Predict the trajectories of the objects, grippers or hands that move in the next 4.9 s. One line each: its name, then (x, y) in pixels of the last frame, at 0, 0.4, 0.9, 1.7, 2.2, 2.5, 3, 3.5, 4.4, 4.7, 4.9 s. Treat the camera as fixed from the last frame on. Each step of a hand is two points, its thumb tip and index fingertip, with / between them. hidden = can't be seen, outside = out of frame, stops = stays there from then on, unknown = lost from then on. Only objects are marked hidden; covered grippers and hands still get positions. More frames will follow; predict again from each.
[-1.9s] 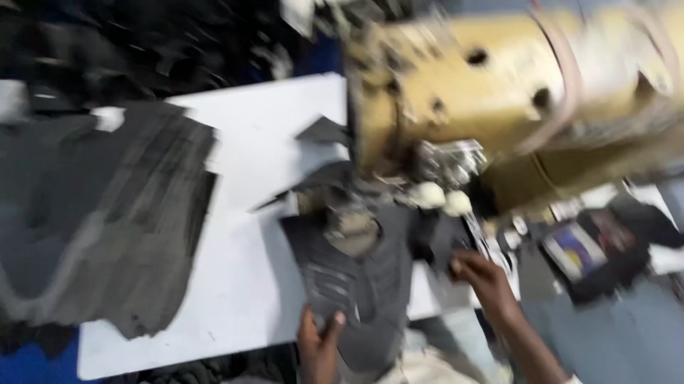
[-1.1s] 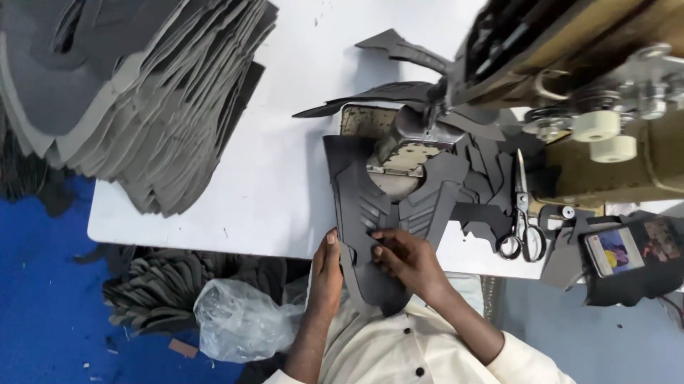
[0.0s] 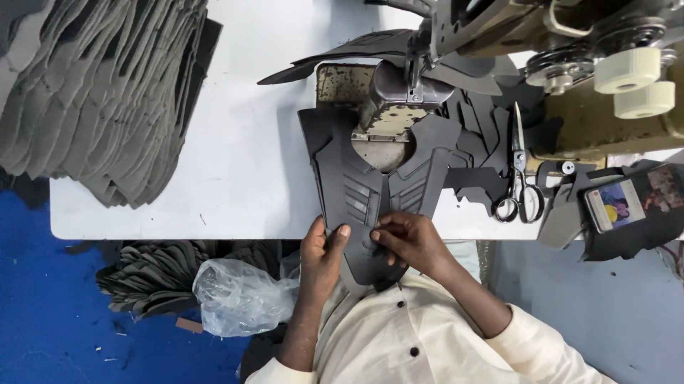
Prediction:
dark grey shoe upper: (377, 206) (375, 204) (371, 204) (378, 203) (376, 206) (376, 203) (393, 222) (409, 220) (406, 204) (407, 196) (406, 187)
dark grey overlay strip: (330, 187) (326, 184) (321, 185) (333, 182) (328, 185) (328, 181) (361, 223) (388, 213) (388, 179) (389, 160) (387, 148)
left hand: (345, 227)/(346, 218) (360, 228)/(346, 214) (353, 224)/(339, 212) (339, 201)/(327, 190) (332, 188)/(323, 175) (327, 185)/(323, 171) (357, 224)/(355, 216) (391, 204)/(392, 176) (393, 171)/(389, 144) (396, 146)/(391, 121) (393, 138)/(387, 111)
right hand: (375, 235)/(377, 232) (372, 232)/(371, 224) (411, 213)/(400, 204) (373, 233)/(378, 225) (368, 237)/(374, 228) (367, 236)/(374, 228) (426, 228)/(427, 173) (418, 204)/(428, 172) (423, 171)/(419, 134) (425, 143)/(419, 110) (426, 134)/(418, 96)

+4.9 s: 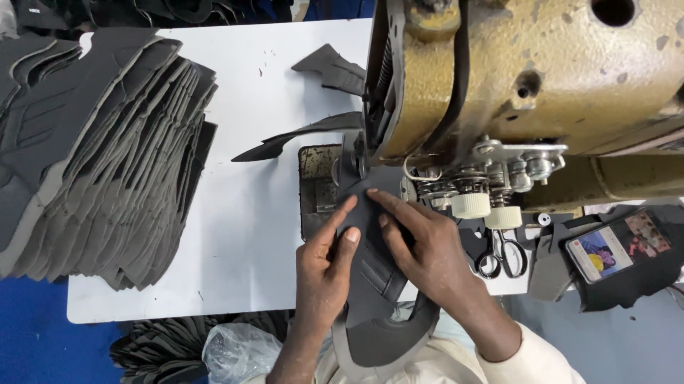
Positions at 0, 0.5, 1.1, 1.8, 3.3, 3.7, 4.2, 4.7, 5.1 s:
dark grey shoe upper: (379, 269) (384, 255) (393, 234) (405, 225) (390, 206) (390, 206) (390, 206) (387, 223) (386, 224)
dark grey shoe upper: (333, 123) (333, 123) (333, 123) (333, 123) (294, 26) (272, 8) outside hidden hidden
dark grey overlay strip: (356, 235) (355, 221) (358, 205) hidden (351, 213) (351, 213) (351, 213) (343, 198) (344, 193)
metal scissors with black handles: (499, 239) (499, 239) (499, 239) (499, 239) (482, 226) (416, 168) (490, 210) (487, 228) (482, 255)
left hand: (357, 229)/(352, 199) (357, 212)/(355, 186) (357, 195)/(350, 176) (363, 177)/(339, 148) (306, 39)/(304, 21) (301, 27)/(303, 10) (273, 65)/(255, 60) (347, 229)/(322, 192) (346, 230)/(346, 199)
right hand: (386, 224)/(375, 190) (386, 201)/(390, 186) (387, 178)/(395, 163) (437, 176)/(427, 164) (470, 238)/(494, 205) (412, 165)/(414, 142) (484, 235)/(503, 214) (450, 251)/(456, 220) (392, 246)/(392, 219)

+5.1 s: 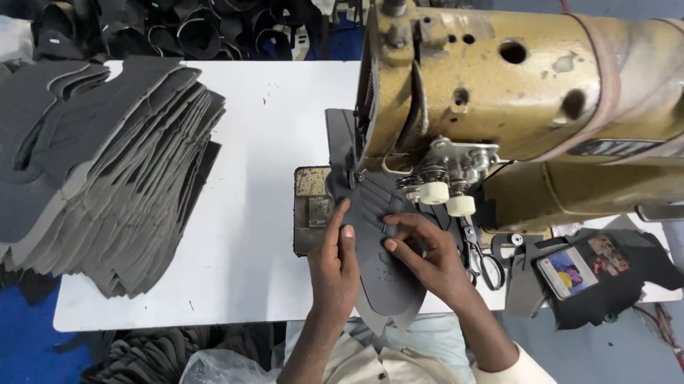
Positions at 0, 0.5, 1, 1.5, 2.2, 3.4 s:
dark grey shoe upper: (383, 235) (379, 232) (374, 220) (347, 212) (341, 217) (331, 208)
dark grey overlay strip: (344, 203) (340, 198) (346, 178) hidden hidden hidden
left hand: (347, 227)/(347, 201) (342, 216)/(341, 193) (341, 194)/(331, 173) (338, 174)/(345, 158) (332, 175)/(332, 163) (338, 164)/(342, 162)
right hand: (388, 244)/(388, 220) (385, 235)/(387, 224) (385, 216)/(383, 205) (358, 225)/(356, 197) (378, 236)/(359, 198) (376, 248)/(359, 243)

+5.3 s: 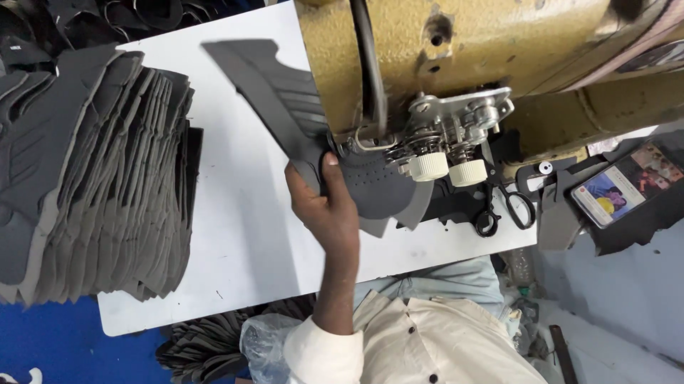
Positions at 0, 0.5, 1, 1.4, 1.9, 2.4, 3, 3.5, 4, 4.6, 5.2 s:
dark grey shoe upper: (337, 144) (326, 154) (325, 148) (305, 172) (303, 181) (309, 171) (291, 138) (283, 115) (281, 107) (286, 151) (286, 151)
dark grey shoe upper: hidden hidden hidden hidden outside outside outside outside outside (32, 112) (227, 216)
dark grey overlay strip: (280, 123) (268, 130) (269, 123) (266, 185) (285, 212) (277, 199) (263, 154) (259, 126) (260, 117) hidden hidden
dark grey overlay strip: (399, 232) (399, 232) (399, 232) (399, 232) (399, 232) (399, 232) (399, 232) (399, 232) (399, 232) (418, 221) (452, 242)
left hand: (329, 159)/(310, 147) (313, 162)/(278, 152) (281, 147)/(293, 165) (307, 192)/(295, 177) (328, 200)/(322, 188) (314, 190)/(305, 178) (303, 160)/(301, 142) (302, 135)/(302, 125) (304, 125)/(309, 126) (155, 318)/(137, 290) unknown

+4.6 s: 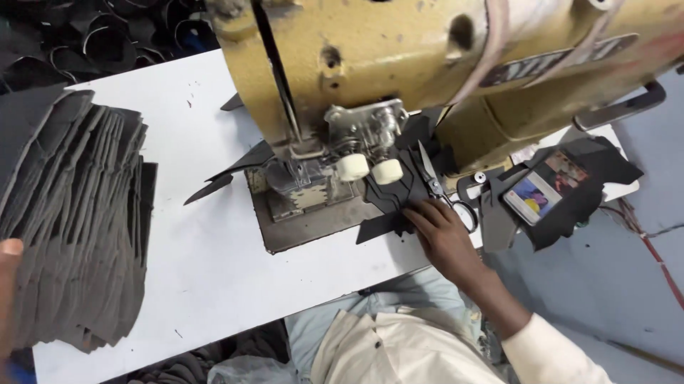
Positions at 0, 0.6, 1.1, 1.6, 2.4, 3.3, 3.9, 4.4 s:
dark grey shoe upper: (21, 149) (209, 242) (319, 296) (327, 300) (286, 298) (273, 315) (275, 323) (276, 319)
dark grey overlay strip: (385, 226) (411, 246) (430, 226) (378, 264) (306, 260) (237, 360) (221, 360) (231, 353)
right hand: (418, 229)/(409, 210) (437, 240)/(425, 215) (439, 225)/(438, 211) (387, 291)/(392, 298) (330, 271)/(332, 267) (281, 346)/(269, 335) (295, 321)/(291, 308) (296, 341)/(302, 335)

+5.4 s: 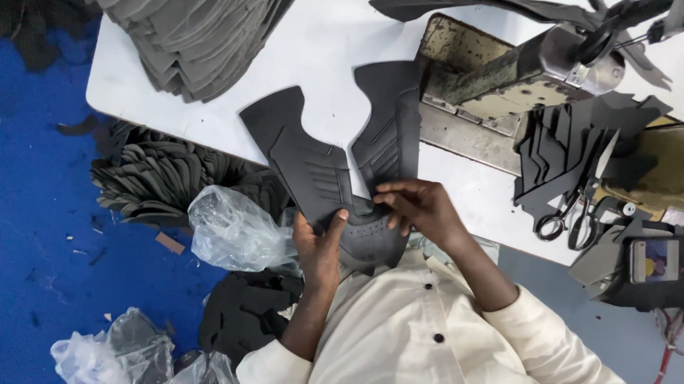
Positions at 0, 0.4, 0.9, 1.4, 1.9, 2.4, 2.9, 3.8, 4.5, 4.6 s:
dark grey shoe upper: (355, 181) (353, 183) (353, 185) (359, 181) (354, 183) (353, 183) (353, 184) (381, 215) (502, 213) (514, 208)
dark grey overlay strip: (299, 176) (297, 178) (299, 181) (301, 176) (297, 180) (296, 177) (294, 177) (356, 205) (484, 179) (496, 173)
left hand: (344, 214)/(328, 199) (345, 216)/(324, 196) (344, 215)/(327, 199) (335, 213)/(330, 202) (318, 199)/(319, 198) (307, 189)/(309, 182) (299, 182)/(305, 178) (353, 204)/(357, 194) (488, 179)/(493, 147) (499, 173)/(500, 140)
right hand: (389, 196)/(381, 189) (358, 215)/(357, 201) (358, 212)/(355, 207) (359, 208)/(361, 201) (355, 209)/(355, 203) (354, 210)/(356, 204) (355, 212)/(357, 205) (427, 225)/(412, 181) (514, 192)/(527, 158) (530, 184)/(547, 146)

